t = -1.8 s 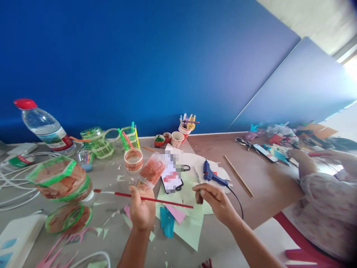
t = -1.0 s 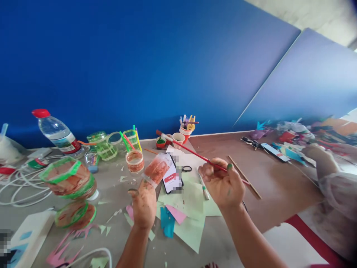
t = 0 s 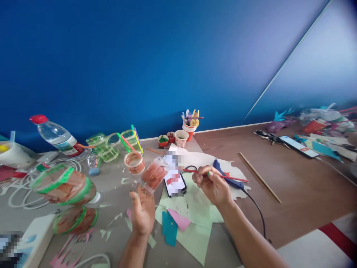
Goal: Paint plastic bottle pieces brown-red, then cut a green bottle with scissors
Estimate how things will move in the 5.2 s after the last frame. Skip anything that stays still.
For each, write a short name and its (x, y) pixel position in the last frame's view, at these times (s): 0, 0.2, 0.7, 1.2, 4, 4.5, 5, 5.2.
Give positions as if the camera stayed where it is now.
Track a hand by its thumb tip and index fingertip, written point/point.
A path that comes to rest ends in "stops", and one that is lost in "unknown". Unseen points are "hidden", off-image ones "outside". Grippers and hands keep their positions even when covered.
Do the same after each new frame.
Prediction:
red-handled paintbrush: (213, 175) (206, 175) (211, 173) (208, 171) hidden hidden (213, 143) (204, 165)
left hand: (129, 190)/(148, 169) (132, 192)/(149, 170) (137, 193)/(151, 173) (139, 193)/(152, 176) (145, 189)/(156, 182) (144, 187)/(155, 181) unknown

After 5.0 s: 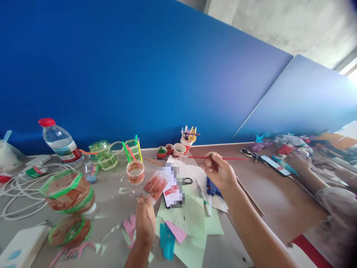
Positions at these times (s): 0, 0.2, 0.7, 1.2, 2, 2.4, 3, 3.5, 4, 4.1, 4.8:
red-handled paintbrush: (212, 158) (203, 177) (206, 186) (210, 196) (202, 188) (202, 185) (199, 189) (204, 187) stops
right hand: (210, 152)/(206, 156) (208, 171)/(205, 175) (204, 182)/(199, 185) (202, 193)/(196, 195) (202, 182)/(195, 188) (202, 181)/(196, 186) (205, 180)/(197, 186) stops

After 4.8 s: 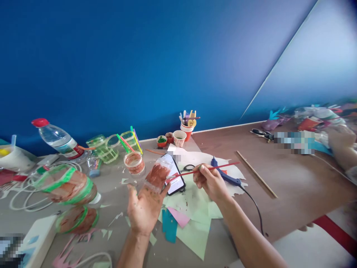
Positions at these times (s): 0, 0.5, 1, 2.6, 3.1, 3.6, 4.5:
left hand: (129, 182)/(150, 166) (144, 193)/(160, 171) (142, 192)/(160, 171) (157, 198)/(161, 184) unknown

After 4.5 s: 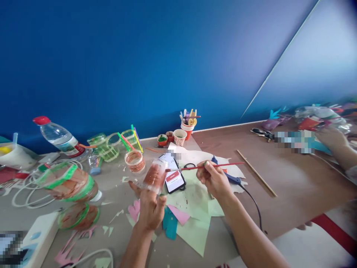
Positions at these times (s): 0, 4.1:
red-handled paintbrush: (205, 167) (196, 169)
left hand: (165, 195)/(163, 170) (138, 192)/(152, 178)

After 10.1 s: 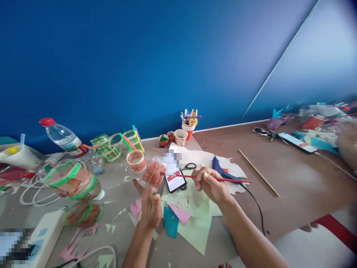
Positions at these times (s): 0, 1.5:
left hand: (158, 195)/(163, 176) (176, 195)/(168, 180)

